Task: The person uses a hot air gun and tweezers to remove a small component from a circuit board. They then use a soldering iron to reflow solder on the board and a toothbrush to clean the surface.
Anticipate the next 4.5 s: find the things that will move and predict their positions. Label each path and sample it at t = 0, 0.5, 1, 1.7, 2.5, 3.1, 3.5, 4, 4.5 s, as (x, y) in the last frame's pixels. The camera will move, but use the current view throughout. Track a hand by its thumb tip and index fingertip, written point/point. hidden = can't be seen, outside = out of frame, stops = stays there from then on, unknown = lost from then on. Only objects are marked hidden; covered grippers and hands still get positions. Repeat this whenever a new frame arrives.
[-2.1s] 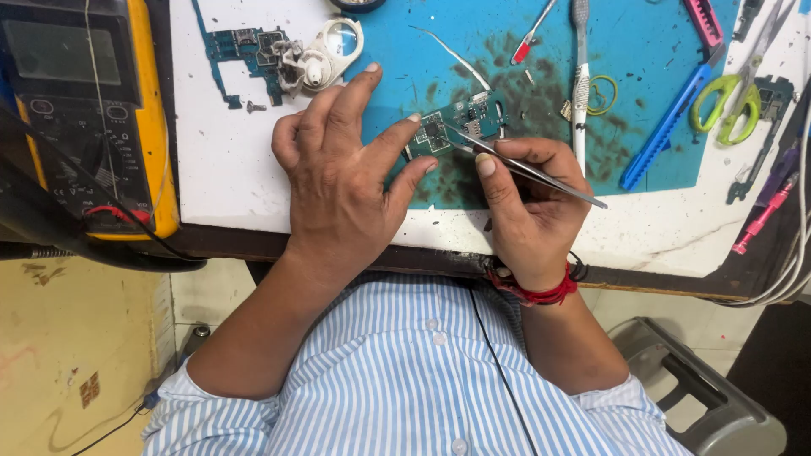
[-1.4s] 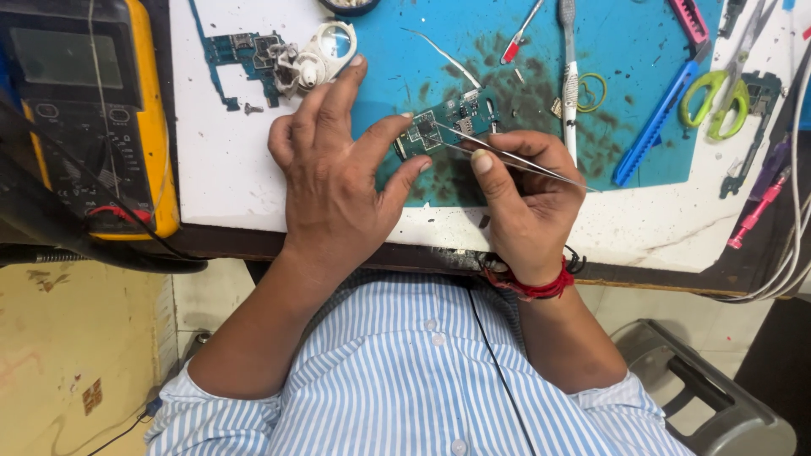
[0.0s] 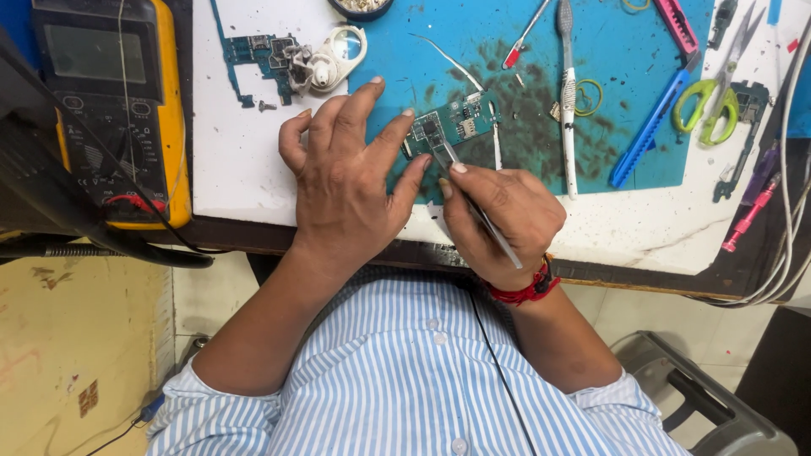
metal tweezers: (479, 208) (464, 210) (523, 181) (545, 182) (465, 263) (337, 249) (430, 185) (514, 127) (513, 86)
black and yellow hot air gun: (28, 165) (28, 165) (28, 165) (28, 165) outside (363, 235) (300, 280) (230, 98) outside
left hand: (426, 164)/(403, 117) (427, 164)/(405, 123) (420, 166)/(410, 125) (387, 280)/(340, 262) (80, 273)/(8, 216) (375, 421)/(355, 383) (254, 385)/(216, 296) outside outside/(399, 30)
right hand: (447, 183)/(456, 166) (440, 191)/(441, 165) (493, 166)/(510, 140) (539, 177)/(531, 161) (437, 271)/(435, 262) (327, 279)/(308, 268) (414, 263)/(440, 250) (490, 132)/(500, 98) (483, 95)/(495, 70)

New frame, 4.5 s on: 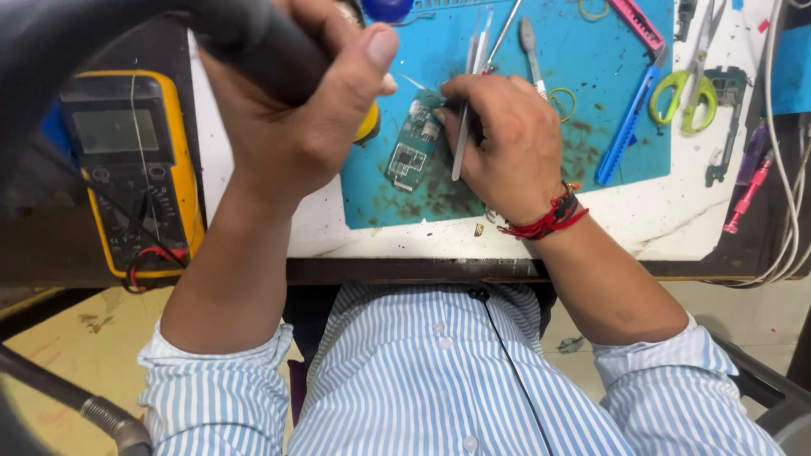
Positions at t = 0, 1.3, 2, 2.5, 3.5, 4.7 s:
metal tweezers: (468, 101) (492, 176) (493, 178) (511, 166) (518, 160) (492, 180)
small green circuit board: (417, 141) (373, 116) stops
black and yellow hot air gun: (279, 61) (229, 55) (228, 47) (229, 49) (230, 48) (246, 59)
left hand: (371, 42)/(342, 77) (303, 2)/(324, 52) (309, 3)/(318, 65) (312, 4)/(316, 66) (312, 3)/(312, 67) (319, 8)/(329, 63)
right hand: (443, 111)/(449, 90) (459, 170)/(468, 158) (456, 172)/(467, 158) (483, 149)/(498, 139) (492, 142)/(508, 133) (457, 172)/(467, 161)

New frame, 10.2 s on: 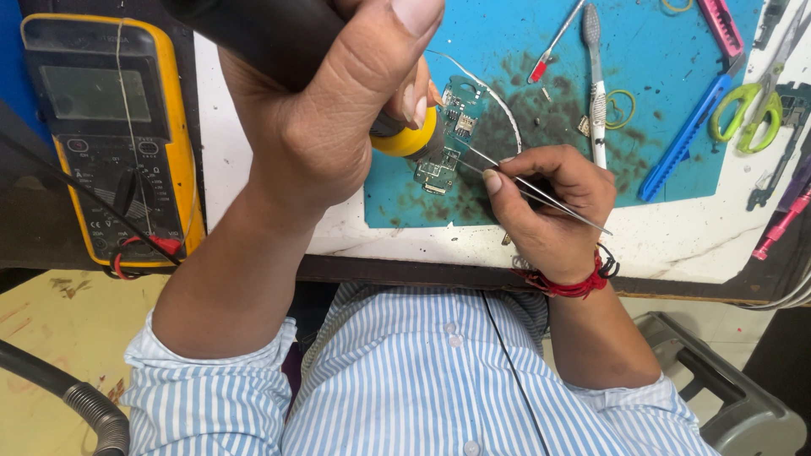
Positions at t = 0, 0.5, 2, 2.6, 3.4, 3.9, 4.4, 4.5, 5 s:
black and yellow hot air gun: (309, 57) (310, 57) (300, 56) (280, 56) (260, 56) (254, 56) (241, 56) (242, 56) (249, 101)
left hand: (410, 9)/(414, 70) (413, 7)/(416, 68) (402, 8)/(411, 68) (389, 3)/(398, 59) (363, 11)/(384, 47) (363, 21)/(377, 51) (350, 9)/(367, 49) (345, 12)/(367, 50) (165, 47)/(284, 100)

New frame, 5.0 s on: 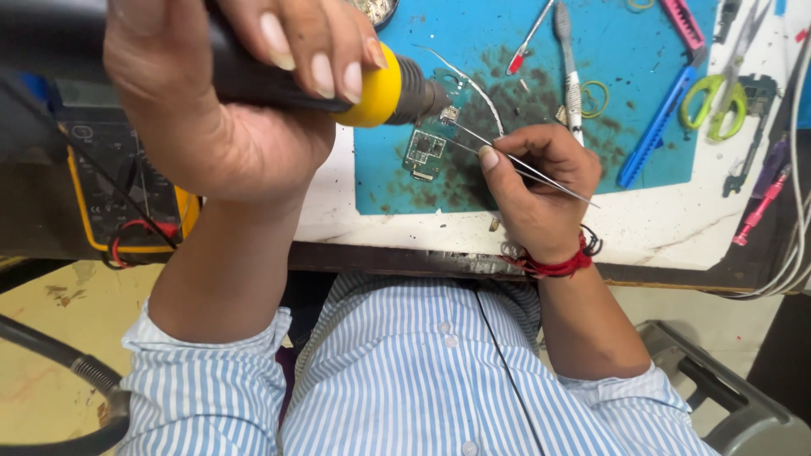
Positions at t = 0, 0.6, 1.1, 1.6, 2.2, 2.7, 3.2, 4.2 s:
metal tweezers: (523, 167) (528, 187) (524, 189) (532, 176) (528, 167) (531, 178) stops
small green circuit board: (437, 125) (437, 125) (437, 125) (437, 125) (447, 147) (450, 149) stops
black and yellow hot air gun: (234, 61) outside outside (51, 181) stops
left hand: outside/(267, 64) outside outside/(76, 210) (447, 209)/(396, 154) (414, 169)/(428, 117) (423, 179)/(411, 160) (434, 182)/(416, 163) (431, 177)/(414, 160)
right hand: (490, 154)/(504, 148) (495, 172)/(506, 166) (492, 174)/(500, 170) (509, 160)/(518, 152) (499, 156)/(514, 142) (496, 161)/(507, 154) stops

